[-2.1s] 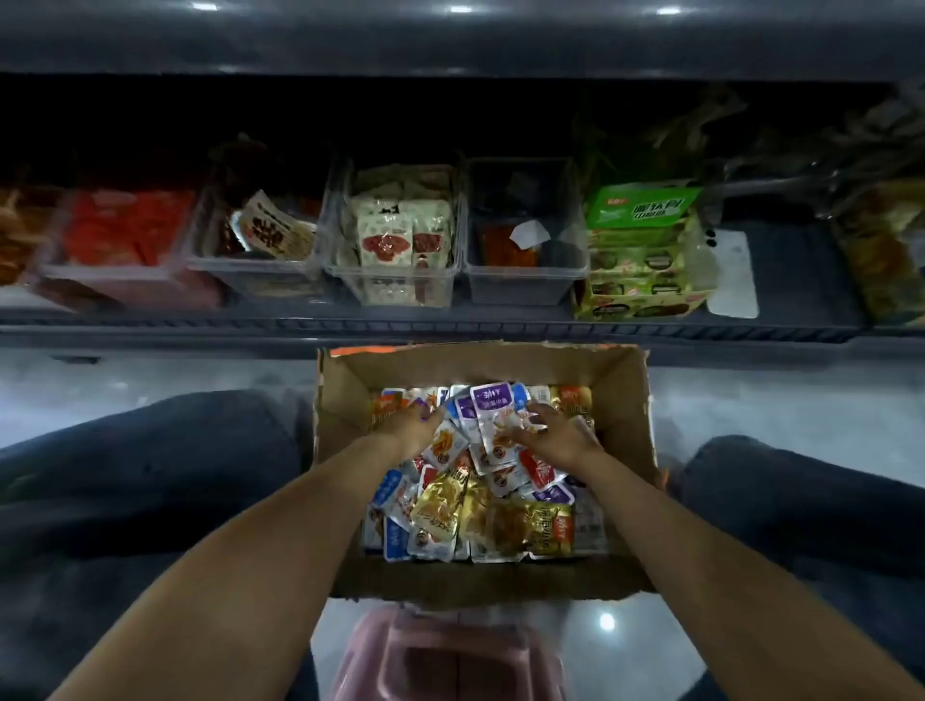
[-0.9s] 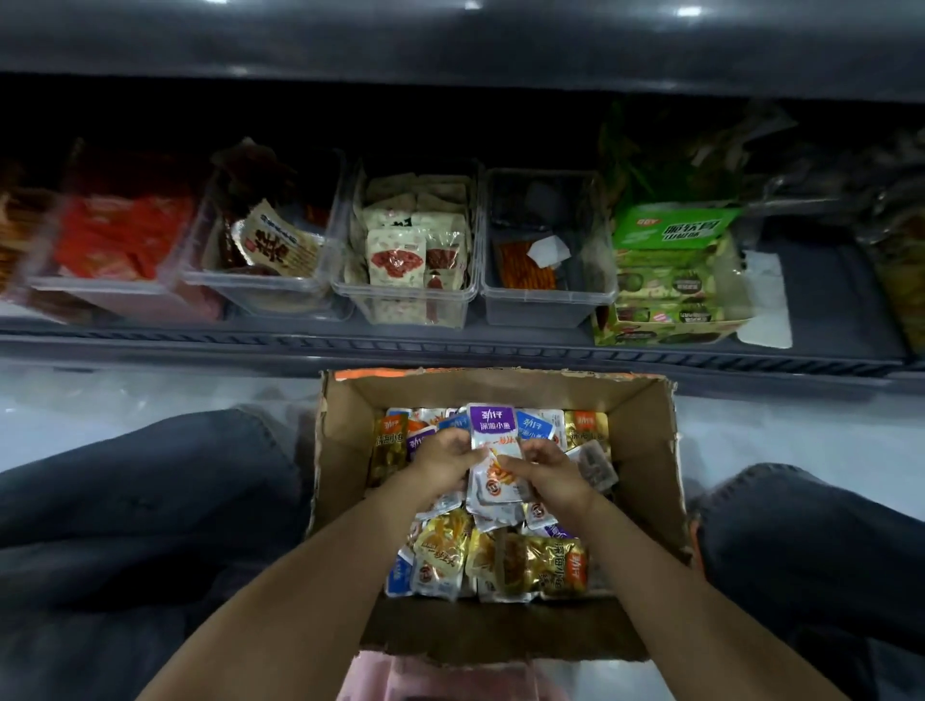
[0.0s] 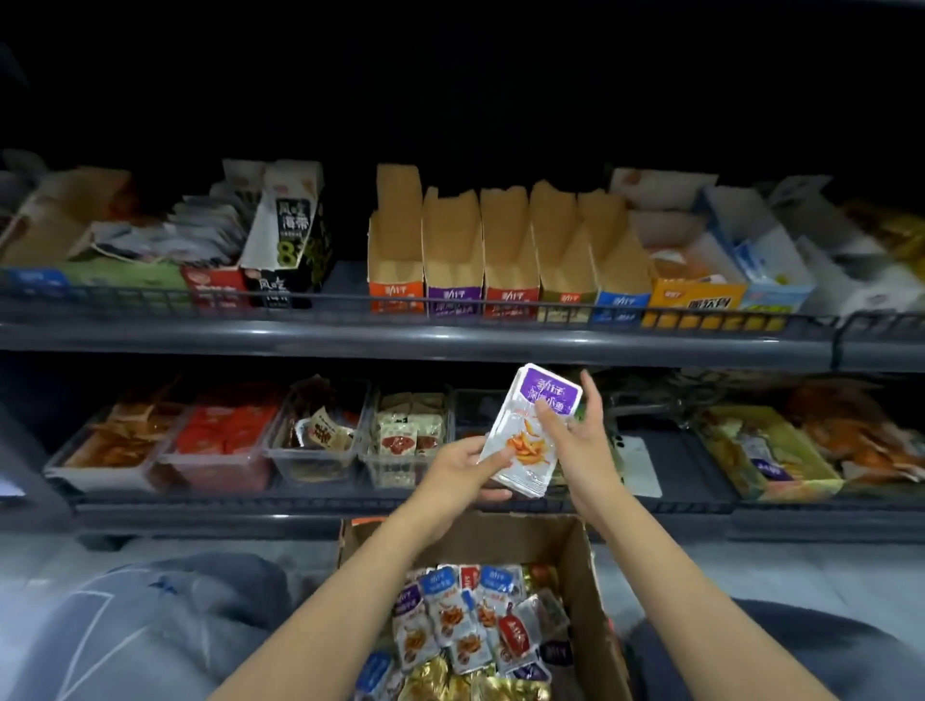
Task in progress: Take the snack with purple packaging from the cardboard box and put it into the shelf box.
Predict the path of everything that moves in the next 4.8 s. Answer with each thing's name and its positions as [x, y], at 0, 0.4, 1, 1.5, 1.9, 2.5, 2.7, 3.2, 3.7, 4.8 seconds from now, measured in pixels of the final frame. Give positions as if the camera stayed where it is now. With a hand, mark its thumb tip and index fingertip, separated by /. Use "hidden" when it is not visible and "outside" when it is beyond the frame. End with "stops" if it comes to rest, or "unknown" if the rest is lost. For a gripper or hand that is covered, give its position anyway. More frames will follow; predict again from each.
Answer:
purple-and-white snack packets: [530, 429] [563, 342] [495, 241] [476, 188] [461, 212] [454, 230] [456, 233] stops
left hand: [514, 450]/[518, 444] [542, 350]/[559, 351] [460, 231]/[475, 237] [419, 192]/[419, 189] [439, 219]/[429, 197] [435, 227]/[434, 206] [437, 226]/[434, 204] [440, 224]/[437, 207] [444, 212]/[434, 197] [457, 532]/[442, 495]
right hand: [535, 404]/[569, 372] [576, 309]/[577, 293] [498, 221]/[505, 191] [479, 167]/[487, 130] [455, 194]/[452, 158] [454, 198]/[447, 176] [453, 203]/[446, 185] [457, 201]/[446, 192] [465, 183]/[460, 163] [522, 536]/[523, 497]

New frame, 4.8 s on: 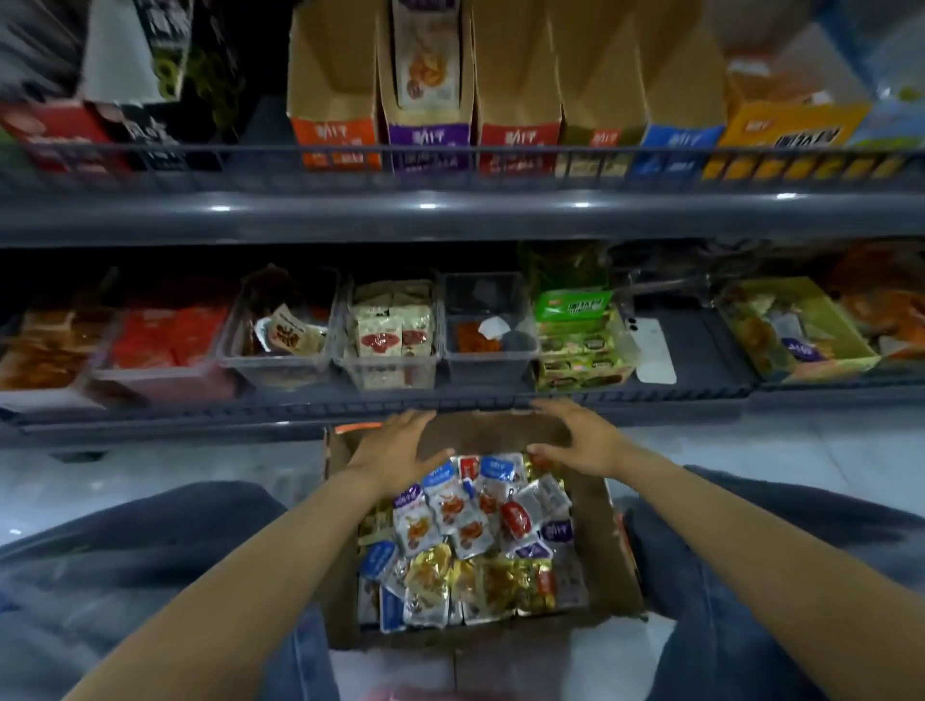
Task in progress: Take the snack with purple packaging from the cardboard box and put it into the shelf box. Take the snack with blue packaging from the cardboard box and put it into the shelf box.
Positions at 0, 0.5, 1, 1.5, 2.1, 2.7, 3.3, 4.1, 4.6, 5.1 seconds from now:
blue-and-white snack packets: [493, 487] [493, 487] [485, 487] [477, 503] [487, 473] [500, 421] [539, 370] [609, 250] [642, 100] outside
left hand: [453, 448]/[435, 405] [436, 478]/[422, 481] [445, 481]/[440, 495] [457, 488]/[445, 477] [474, 476]/[472, 466] [480, 393]/[486, 385] [534, 399]/[541, 388] [618, 246]/[614, 228] [658, 67]/[645, 56] outside
right hand: [527, 448]/[528, 403] [499, 489]/[512, 476] [489, 470]/[492, 471] [472, 493]/[473, 486] [485, 453]/[491, 438] [495, 411]/[519, 377] [551, 331]/[575, 287] [666, 168]/[679, 149] [703, 1]/outside outside

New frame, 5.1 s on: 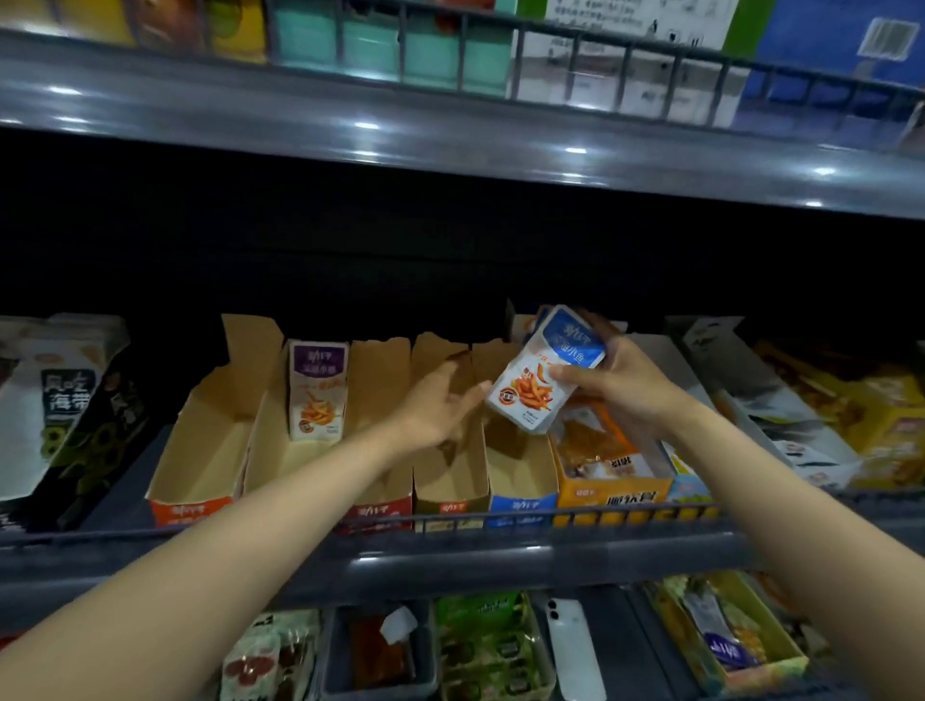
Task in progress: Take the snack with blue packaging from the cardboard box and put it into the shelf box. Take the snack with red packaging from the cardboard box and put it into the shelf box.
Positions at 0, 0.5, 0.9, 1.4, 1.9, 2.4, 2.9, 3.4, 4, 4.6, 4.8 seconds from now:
blue-and-white snack packets: [545, 370] [508, 378] [498, 394] stops
left hand: [493, 380]/[465, 353] [491, 422]/[495, 379] [491, 423]/[491, 372] [498, 421]/[492, 364] [499, 410]/[481, 365] [421, 527]/[396, 437] outside/[290, 687] outside outside outside outside
right hand: [548, 375]/[556, 336] [503, 375]/[501, 327] [497, 383]/[491, 343] [493, 377]/[494, 346] [511, 380]/[516, 357] [493, 506]/[500, 423] outside/[437, 676] outside outside outside outside

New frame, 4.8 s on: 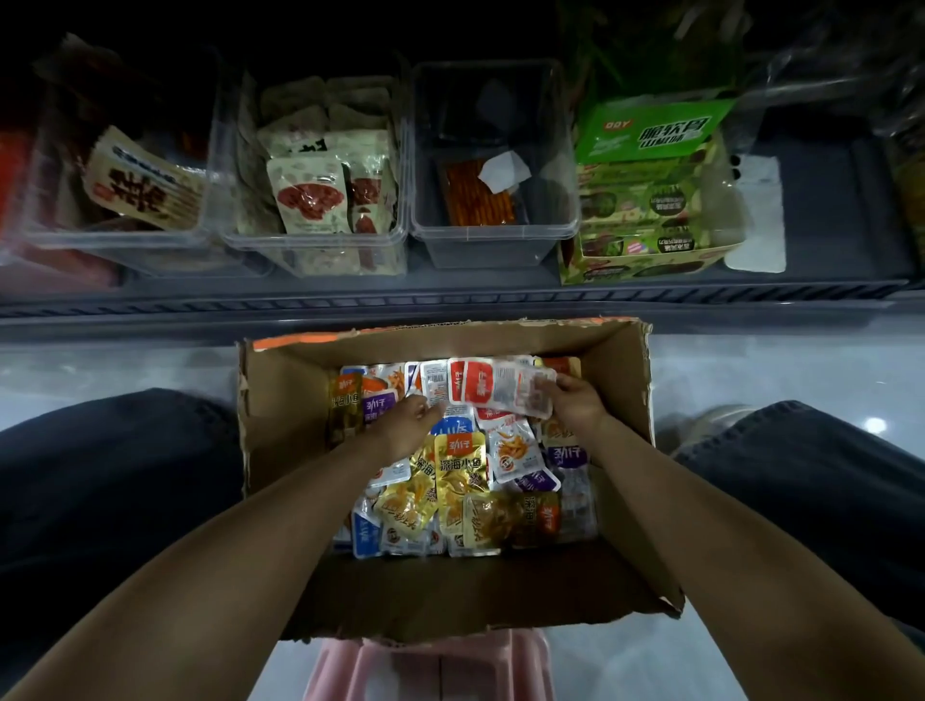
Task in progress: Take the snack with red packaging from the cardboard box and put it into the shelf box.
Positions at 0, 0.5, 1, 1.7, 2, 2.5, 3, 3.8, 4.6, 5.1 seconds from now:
red-and-white snack packets: [506, 386] [481, 379] [475, 417] [480, 406] [488, 428] [529, 413] [627, 244] hidden hidden hidden
left hand: [445, 402]/[436, 406] [456, 378]/[447, 376] [465, 382]/[451, 382] [446, 309]/[484, 311] [475, 308]/[509, 310] [543, 365]/[506, 334] [585, 214]/[619, 215] unknown
right hand: [536, 384]/[532, 384] [495, 387]/[496, 379] [456, 396]/[458, 383] [533, 334]/[496, 342] [530, 321]/[482, 332] [542, 316]/[559, 251] outside unknown

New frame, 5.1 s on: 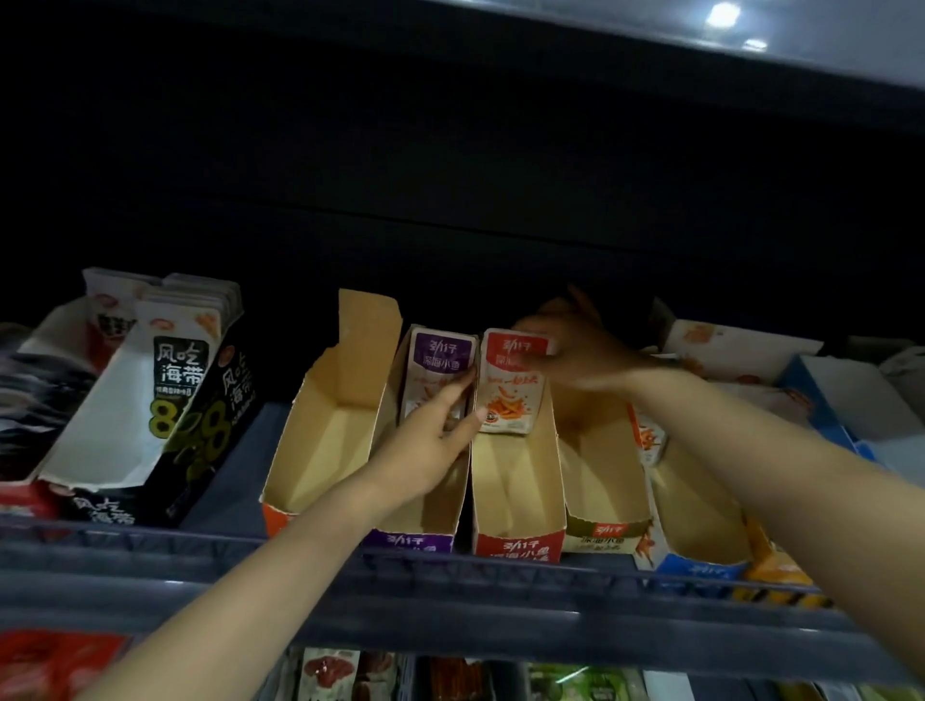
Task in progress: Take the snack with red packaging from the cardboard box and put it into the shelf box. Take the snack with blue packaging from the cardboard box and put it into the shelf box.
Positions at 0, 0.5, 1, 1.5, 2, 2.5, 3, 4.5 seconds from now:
red-and-white snack packets: [510, 382] [508, 394] [510, 402] [509, 403] [509, 391] stops
left hand: [491, 407]/[488, 366] [487, 408]/[488, 364] [494, 407]/[491, 365] [493, 408]/[488, 366] [493, 408]/[486, 376] [493, 404]/[484, 373] [504, 454]/[474, 380] outside
right hand: [512, 346]/[505, 329] [507, 345]/[504, 349] [507, 355]/[507, 345] [511, 362]/[511, 333] [514, 360]/[511, 343] [514, 364]/[511, 330] [574, 450]/[581, 374] outside

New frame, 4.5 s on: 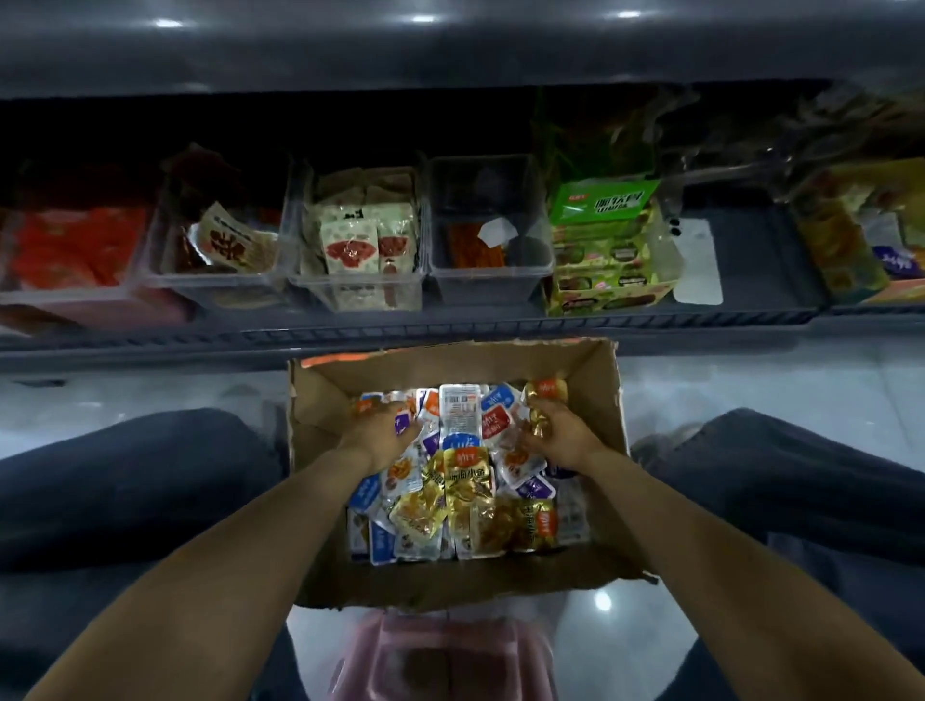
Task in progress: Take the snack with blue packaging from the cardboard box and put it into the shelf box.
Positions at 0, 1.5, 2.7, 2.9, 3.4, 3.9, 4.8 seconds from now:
blue-and-white snack packets: [461, 416] [492, 400] [494, 343] [483, 358] [531, 385] [607, 253] outside
left hand: [422, 420]/[404, 404] [479, 395]/[470, 398] [426, 304]/[478, 312] [437, 260]/[509, 313] [560, 362]/[547, 334] [589, 259]/[602, 246] outside
right hand: [509, 435]/[518, 405] [493, 386]/[493, 392] [544, 326]/[525, 301] [513, 334]/[464, 334] [535, 323]/[538, 276] [640, 181]/[633, 123] outside

